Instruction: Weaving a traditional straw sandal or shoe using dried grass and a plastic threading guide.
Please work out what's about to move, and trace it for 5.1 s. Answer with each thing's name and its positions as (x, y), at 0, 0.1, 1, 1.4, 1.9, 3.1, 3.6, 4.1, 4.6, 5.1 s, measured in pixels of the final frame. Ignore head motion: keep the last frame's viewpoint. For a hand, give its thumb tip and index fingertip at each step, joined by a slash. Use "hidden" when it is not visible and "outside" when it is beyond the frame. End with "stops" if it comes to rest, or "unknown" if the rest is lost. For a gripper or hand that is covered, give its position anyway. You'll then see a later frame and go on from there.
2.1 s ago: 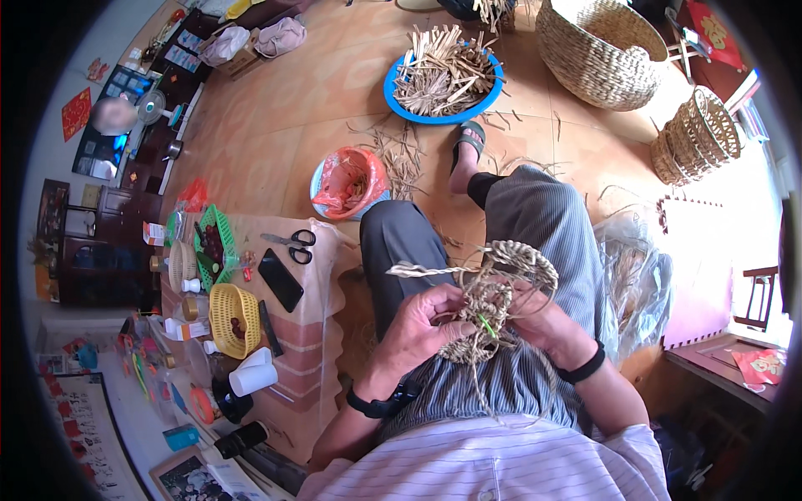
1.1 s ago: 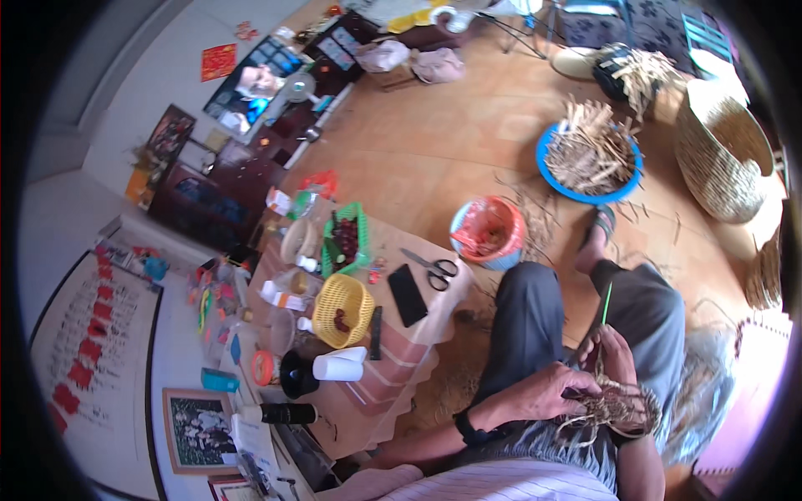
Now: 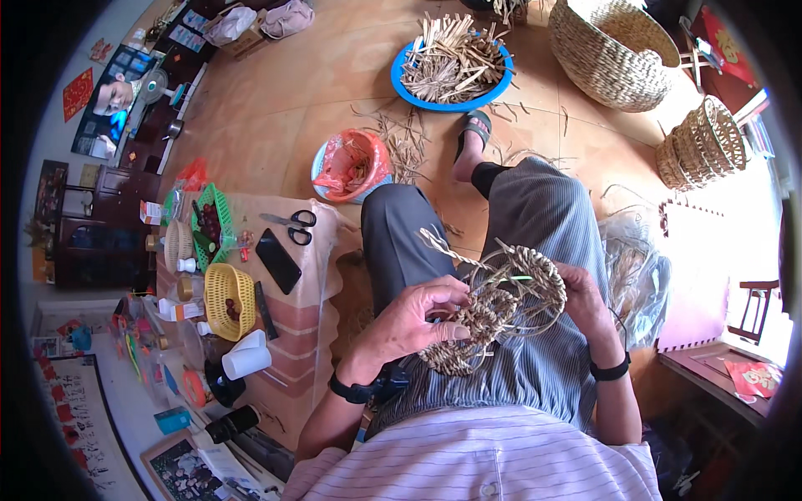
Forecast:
woven straw sandal: (491, 308) (492, 309) (486, 301) (477, 284) (504, 261) (445, 221) (514, 302) (514, 302) (503, 310) (502, 316)
green plastic threading guide: (617, 318) (616, 320) (461, 285) (471, 269) (475, 303) (594, 328) (538, 28) (480, 189) (515, 286) (506, 291)
left hand: (472, 336)/(472, 307) (473, 336)/(472, 308) (471, 322)/(468, 301) (465, 303)/(458, 285) (475, 302)/(478, 279) (422, 254)/(415, 238) (487, 308)/(484, 296) (488, 300)/(482, 291) (484, 299)/(477, 294) (491, 303)/(483, 296)
right hand: (543, 281)/(533, 282) (542, 288)/(533, 287) (496, 297)/(487, 286) (490, 287)/(495, 275) (470, 305)/(468, 298) (583, 366)/(570, 386) (563, 71)/(528, 111) (523, 190)/(517, 194) (548, 278)/(539, 273) (536, 281)/(528, 276)

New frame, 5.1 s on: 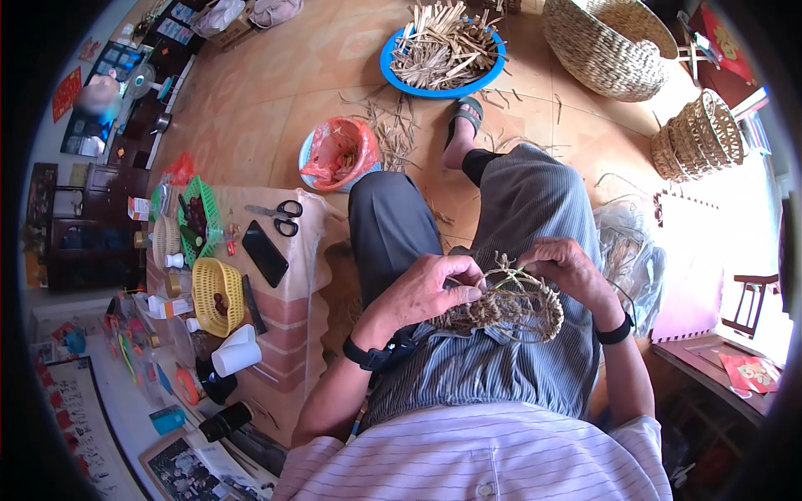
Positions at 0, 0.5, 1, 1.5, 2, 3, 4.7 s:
woven straw sandal: (496, 308) (498, 306) (499, 309) (493, 298) (485, 300) (503, 267) (488, 300)
green plastic threading guide: (500, 282) (477, 292) (502, 284) (472, 292) (471, 294) (466, 300) (385, 50)
left hand: (484, 295)/(476, 287) (482, 295)/(473, 286) (489, 296)/(480, 286) (477, 288)/(481, 279) (488, 288)/(489, 277) (470, 271)/(460, 270) (471, 299)/(467, 286)
right hand: (530, 271)/(522, 266) (509, 277)/(501, 272) (528, 276)/(519, 270) (519, 291)/(502, 261) (509, 301)/(505, 289) (447, 338)/(455, 326) (434, 163)/(452, 222)

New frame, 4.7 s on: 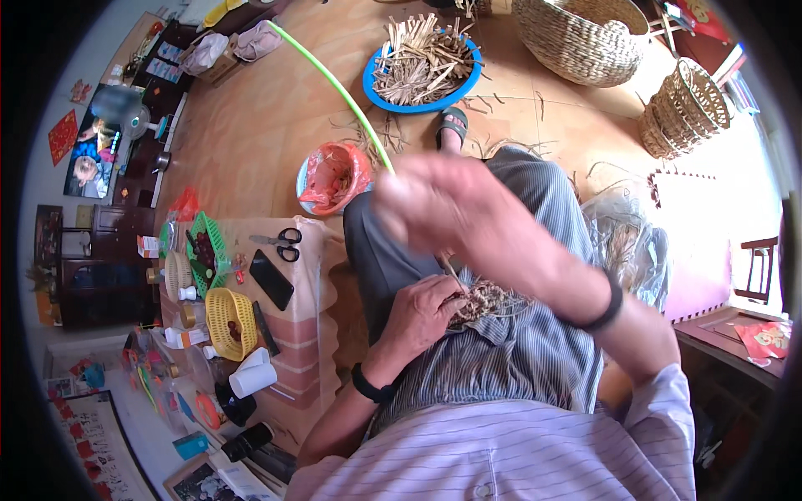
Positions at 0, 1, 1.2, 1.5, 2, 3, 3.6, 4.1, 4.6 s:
woven straw sandal: (484, 302) (489, 296) (485, 297) (484, 297) (484, 298) (500, 296) (499, 269) (497, 266) (489, 266)
green plastic threading guide: (336, 88) (488, 275) (489, 275) (485, 271) (489, 271) (454, 324) (456, 320) (467, 334) (465, 287)
left hand: (467, 302)/(462, 291) (465, 295)/(457, 290) (464, 293)/(457, 291) (460, 293)/(452, 290) (461, 294)/(454, 289) (471, 296)/(469, 286) (473, 284)/(464, 279) (472, 283)/(461, 279) (464, 277)/(454, 278)
right hand: (390, 181)/(418, 231) (527, 271)/(516, 269) (523, 269)/(511, 269) (520, 263)/(509, 263) (516, 261)/(505, 264) (510, 291)/(483, 276) (475, 314)/(466, 303) (466, 315)/(465, 303) (447, 314)/(457, 314)

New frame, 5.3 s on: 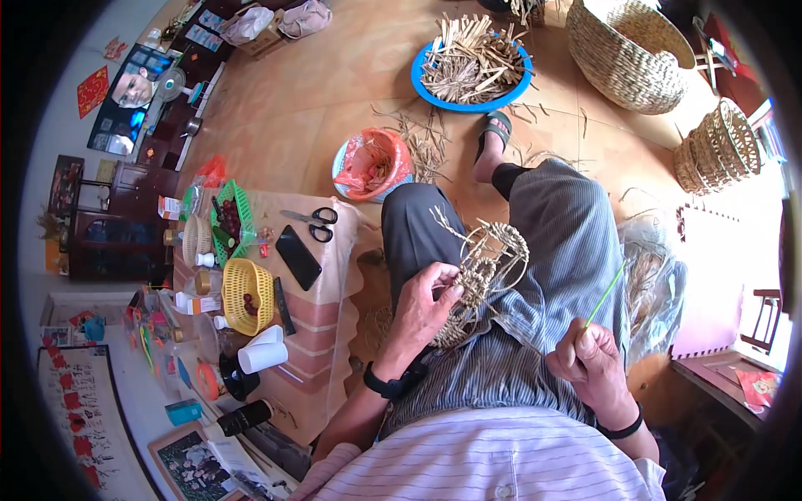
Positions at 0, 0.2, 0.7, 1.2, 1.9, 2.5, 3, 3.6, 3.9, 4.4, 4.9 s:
woven straw sandal: (479, 278) (478, 280) (473, 284) (465, 285) (458, 284) (457, 287) (460, 282) (495, 283) (499, 279) (473, 280) (483, 285)
green plastic threading guide: (605, 294) (608, 317) (543, 318) (483, 323) (488, 317) (489, 319) (483, 324) (501, 321) (489, 319) (469, 311) (472, 316)
left hand: (460, 289)/(456, 276) (459, 292)/(455, 282) (452, 295)/(451, 286) (451, 301)/(450, 288) (456, 310)/(453, 293) (455, 310)/(454, 300) (453, 307)/(454, 293) (476, 317)/(464, 300) (477, 313)/(469, 297) (452, 303)/(448, 287) (464, 306)/(465, 289)
right hand: (588, 329)/(578, 362) (588, 349)/(576, 381) (562, 350)/(539, 373) (512, 344)/(526, 350) (513, 339)/(528, 352) (513, 338)/(530, 352) (508, 347)/(526, 357) (530, 343)/(542, 351) (518, 356)/(524, 355) (530, 268)/(519, 294) (475, 277)/(462, 264)

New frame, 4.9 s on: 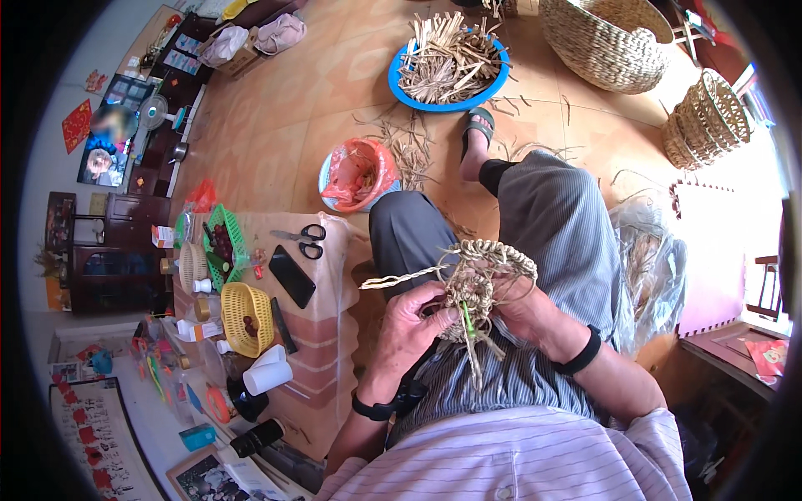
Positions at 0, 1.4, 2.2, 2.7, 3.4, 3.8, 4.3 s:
woven straw sandal: (476, 288) (474, 292) (480, 294) (485, 296) (488, 282) (485, 277) (485, 273)
green plastic threading guide: (467, 321) (543, 256) (515, 296) (487, 305) (479, 303) (474, 302) (428, 351)
left hand: (459, 311)/(459, 293) (469, 312)/(473, 293) (469, 296)/(484, 294) (478, 303)/(482, 299) (484, 301)/(482, 285) stops
right hand: (467, 282)/(454, 269) (558, 279)/(543, 290) (533, 296)/(524, 295) (501, 305)/(487, 297) (497, 314)/(491, 298) (487, 312)/(483, 307) (458, 341)/(465, 332)

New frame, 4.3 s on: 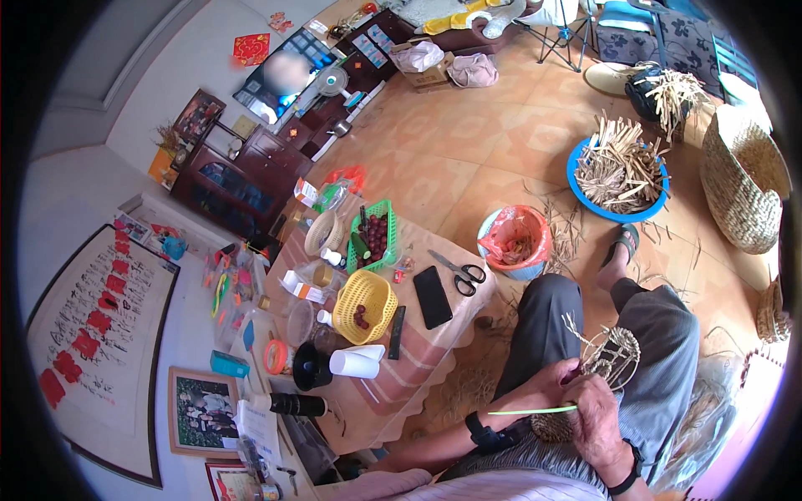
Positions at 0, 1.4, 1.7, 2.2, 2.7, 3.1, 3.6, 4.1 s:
woven straw sandal: (594, 369) (558, 348) (558, 349) (561, 350) stops
green plastic threading guide: (533, 411) (607, 372) (587, 390) (589, 395) (577, 378) (581, 370) (578, 388) (586, 388)
left hand: (585, 393)/(586, 380) (565, 363)/(563, 333) (567, 367)/(564, 334) (568, 370)/(565, 338) (575, 370)/(570, 339) stops
right hand: (559, 412)/(569, 407) (618, 405)/(609, 431) (595, 425)/(601, 436) (588, 428)/(598, 442) (575, 415)/(584, 419) (577, 392)/(587, 407) (579, 423)/(590, 437) (584, 422)/(595, 438)

